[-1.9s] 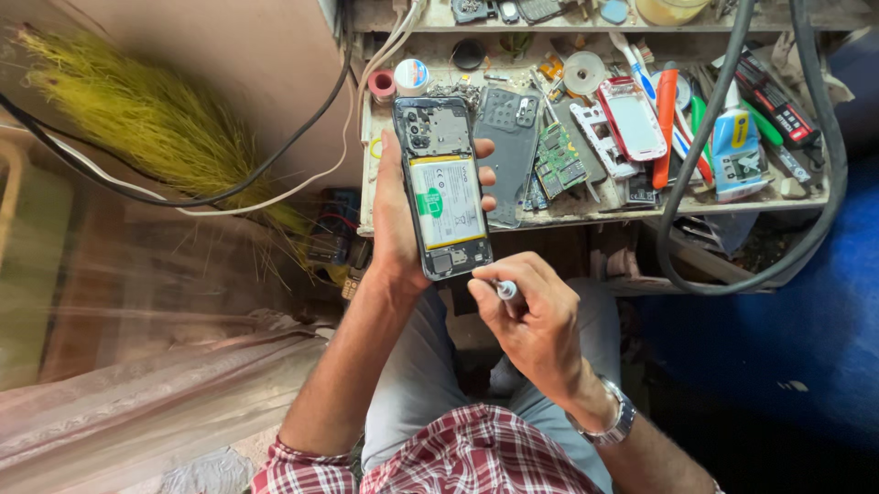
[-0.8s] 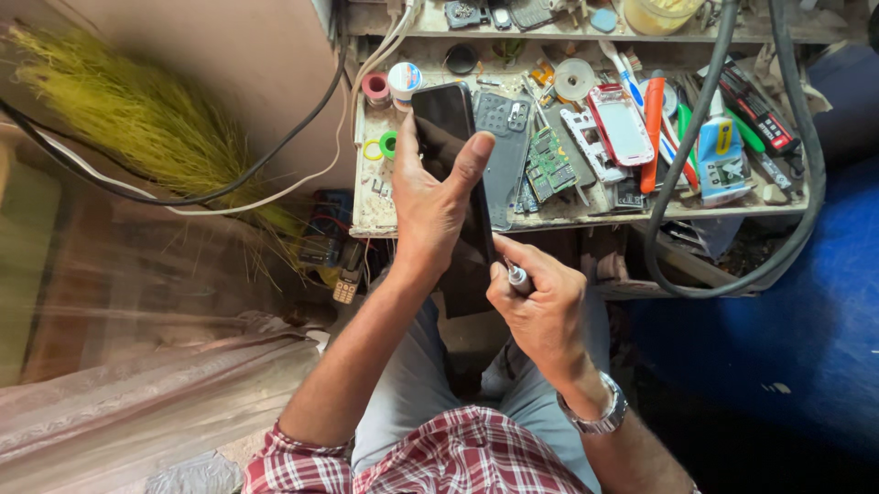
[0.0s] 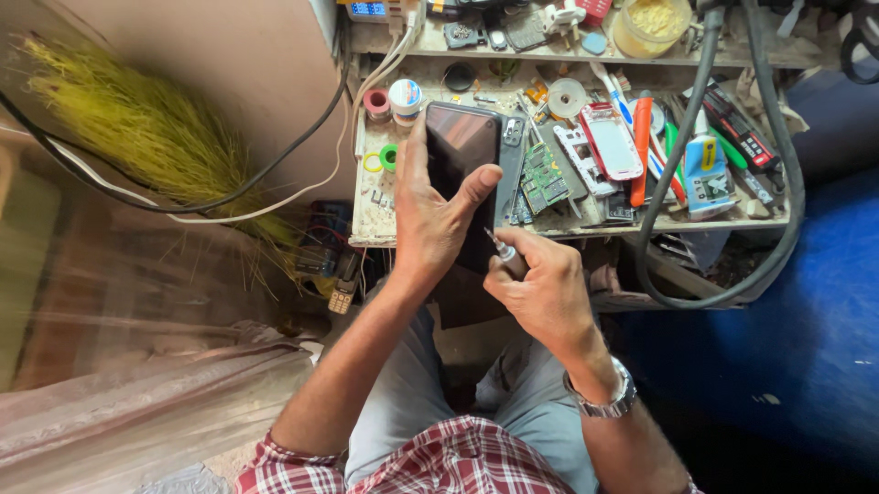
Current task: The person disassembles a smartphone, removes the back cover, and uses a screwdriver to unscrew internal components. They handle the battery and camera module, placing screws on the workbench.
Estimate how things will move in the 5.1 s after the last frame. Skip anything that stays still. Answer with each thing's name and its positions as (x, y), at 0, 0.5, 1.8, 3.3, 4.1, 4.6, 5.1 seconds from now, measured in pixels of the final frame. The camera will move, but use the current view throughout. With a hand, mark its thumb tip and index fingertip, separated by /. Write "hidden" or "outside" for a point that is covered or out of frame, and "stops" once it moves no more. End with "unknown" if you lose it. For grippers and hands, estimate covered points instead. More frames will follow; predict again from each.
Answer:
smartphone with exposed battery: (461, 181) (466, 181) (484, 170) (420, 182) (452, 176) (473, 173) (477, 173)
small silver screwdriver: (507, 255) (516, 212) (561, 159) (544, 175) (540, 135) (549, 150) (555, 164)
left hand: (502, 175)/(421, 111) (495, 172)/(428, 110) (506, 213)/(466, 92) (379, 137)/(465, 136) (470, 195)/(460, 93) (490, 208)/(463, 83) (487, 217)/(474, 91)
right hand: (496, 260)/(498, 236) (501, 226)/(500, 187) (538, 167)/(522, 142) (510, 177)/(504, 166) (502, 154)/(489, 125) (525, 167)/(506, 138) (529, 178)/(513, 154)

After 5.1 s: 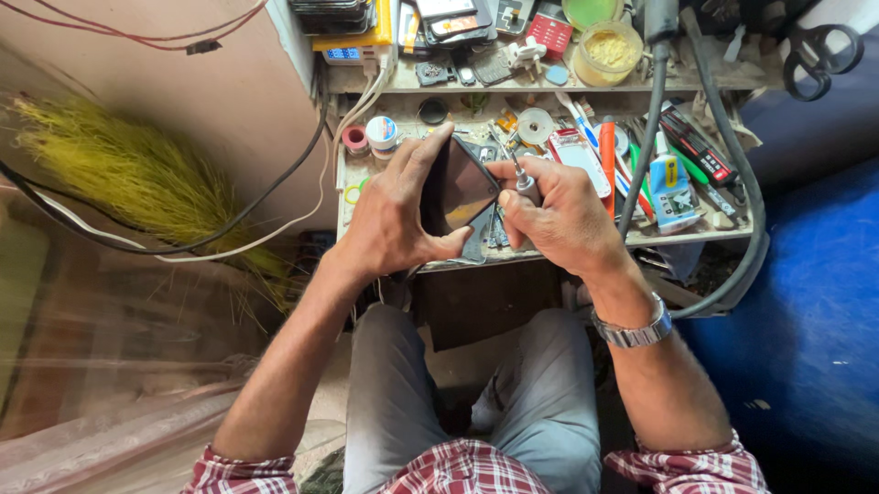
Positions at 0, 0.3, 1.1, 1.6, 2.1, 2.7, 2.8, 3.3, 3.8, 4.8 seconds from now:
smartphone with exposed battery: (453, 195) (455, 194) (385, 154) (368, 160) (398, 175) (404, 180) (405, 183) (411, 235) (398, 281) (390, 324)
small silver screwdriver: (525, 182) (527, 185) (472, 250) (472, 250) (488, 237) (494, 230) (497, 232) (504, 324) (464, 407) (672, 170)
left hand: (465, 235)/(445, 120) (464, 235)/(451, 119) (345, 110)/(418, 107) (321, 120)/(364, 114) (352, 148)/(407, 121) (353, 161)/(413, 135) (353, 164)/(412, 139) (373, 204)/(424, 185) (371, 248)/(405, 225) (371, 287)/(378, 243)
right hand: (501, 197)/(486, 176) (504, 199)/(491, 181) (430, 252)/(437, 224) (430, 240)/(443, 215) (444, 215)/(454, 192) (450, 211)/(460, 187) (452, 213)/(463, 190) (459, 300)/(467, 279) (412, 386)/(417, 360) (653, 169)/(668, 156)

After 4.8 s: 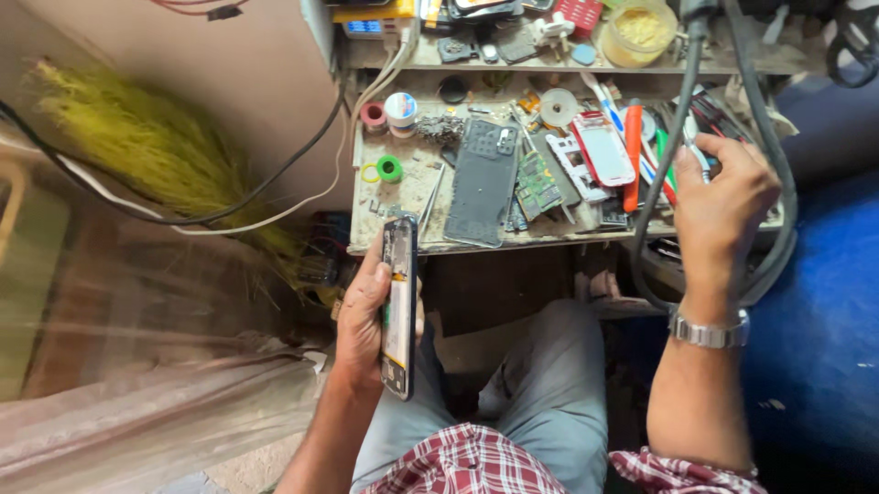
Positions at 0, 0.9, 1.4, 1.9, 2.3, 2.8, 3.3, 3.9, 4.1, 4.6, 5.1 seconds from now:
smartphone with exposed battery: (400, 306) (379, 295) (377, 289) (375, 318) (418, 299) (420, 305) (417, 308) (416, 307) (414, 313) (416, 308) (416, 300)
small silver screwdriver: (700, 159) hidden hidden hidden (653, 127) stops
thin metal SIM ejector pin: hidden hidden hidden hidden (477, 241) (446, 244) (441, 251) (441, 250) (440, 243) (440, 233) (444, 230)
left hand: (382, 268)/(391, 224) (363, 269)/(377, 226) (367, 263)/(370, 226) (360, 285)/(361, 241) (405, 257)/(415, 223) (406, 263)/(417, 229) (404, 266)/(404, 227) (400, 265)/(393, 223) (400, 273)/(394, 229) (399, 267)/(393, 232) (402, 267)/(383, 224)
right hand: (680, 158)/(697, 145) (795, 63)/(805, 47) outside outside (503, 242)/(499, 218) (461, 251)/(454, 234) (457, 259)/(451, 240) (460, 256)/(453, 244) (460, 245)/(452, 235) (459, 238)/(454, 226) (457, 236)/(452, 227)

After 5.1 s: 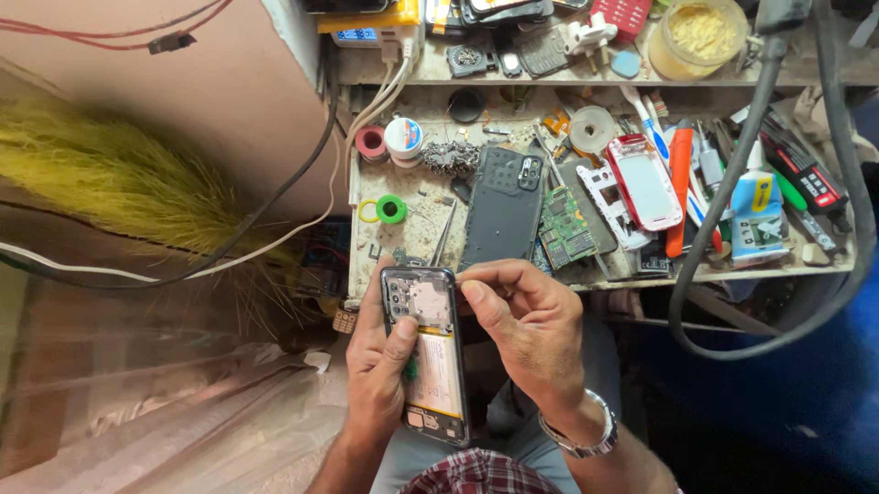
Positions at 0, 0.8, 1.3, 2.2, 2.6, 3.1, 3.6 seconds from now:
smartphone with exposed battery: (427, 354) (416, 320) (452, 290) (462, 260) (456, 253) stops
left hand: (411, 320)/(387, 262) (399, 289)/(366, 228) (448, 255)/(405, 185) (455, 222)/(426, 166) (447, 215)/(418, 158) (452, 215)/(419, 158) (450, 216)/(417, 165)
right hand: (474, 289)/(467, 276) (556, 246)/(542, 230) (507, 229)/(500, 231) (514, 187)/(507, 201) (508, 181)/(502, 196) (509, 173)/(507, 190) (526, 169)/(521, 186)

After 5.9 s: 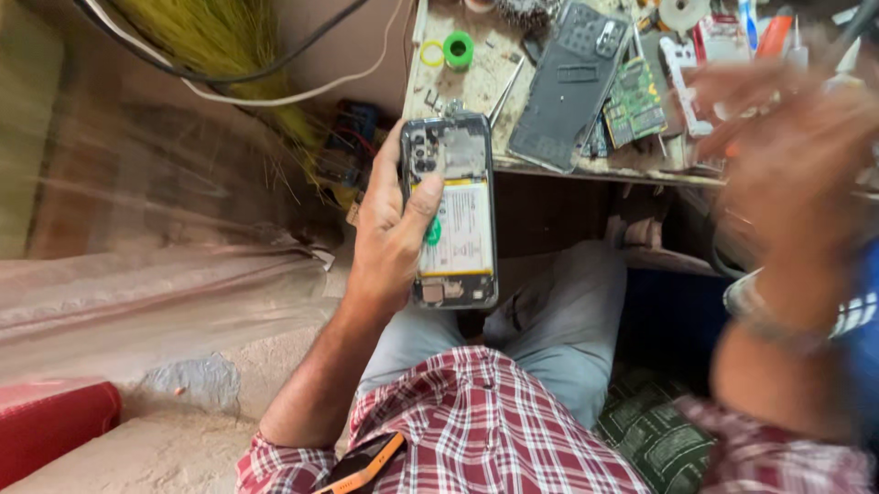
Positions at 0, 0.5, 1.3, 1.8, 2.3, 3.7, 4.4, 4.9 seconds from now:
smartphone with exposed battery: (450, 213) (431, 267) (422, 317) (420, 312) (420, 308) (419, 296) stops
blue-grey pry pick: hidden (485, 365) hidden hidden hidden (498, 381) (496, 378) (490, 380)
left hand: (436, 178)/(416, 120) (418, 243)/(380, 188) (359, 295)/(430, 264) (361, 288)/(428, 255) (362, 281)/(425, 247) (411, 271)/(390, 243) (437, 291)/(370, 238) (401, 268)/(396, 242)

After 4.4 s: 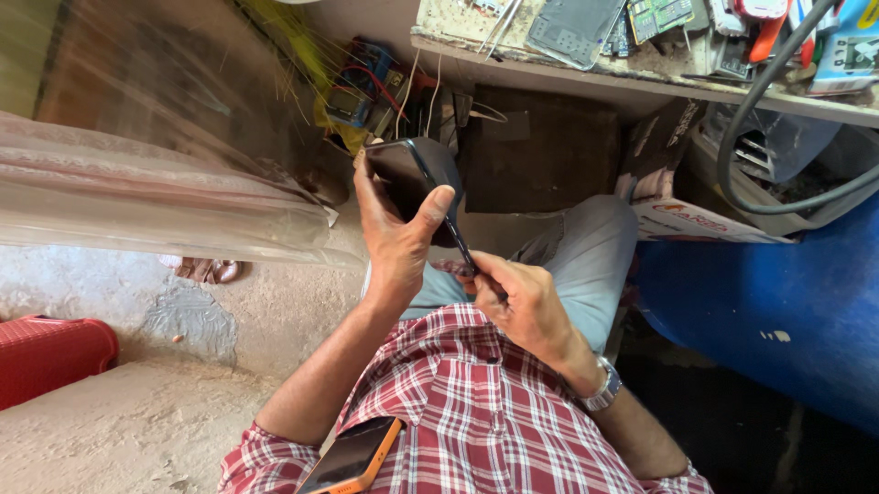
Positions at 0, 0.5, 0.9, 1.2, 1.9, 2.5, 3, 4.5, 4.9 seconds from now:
smartphone with exposed battery: (422, 203) (428, 205) (394, 204) (444, 215) (482, 263) (481, 260) (482, 249) (469, 219) (456, 211)
left hand: (446, 192)/(379, 143) (409, 169)/(404, 156) (349, 171)/(385, 110) (314, 206)/(416, 164) (497, 300)/(476, 204) (500, 299)/(459, 197) (504, 280)/(458, 180) (486, 215)/(443, 153) (471, 193)/(436, 140)
right hand: (476, 279)/(466, 252) (474, 274)/(474, 252) (477, 257)/(453, 239) (517, 232)/(504, 214) (520, 243)/(511, 211) (520, 246)/(510, 217) (508, 251)/(505, 209) (479, 268)/(473, 227) (478, 278)/(471, 228)

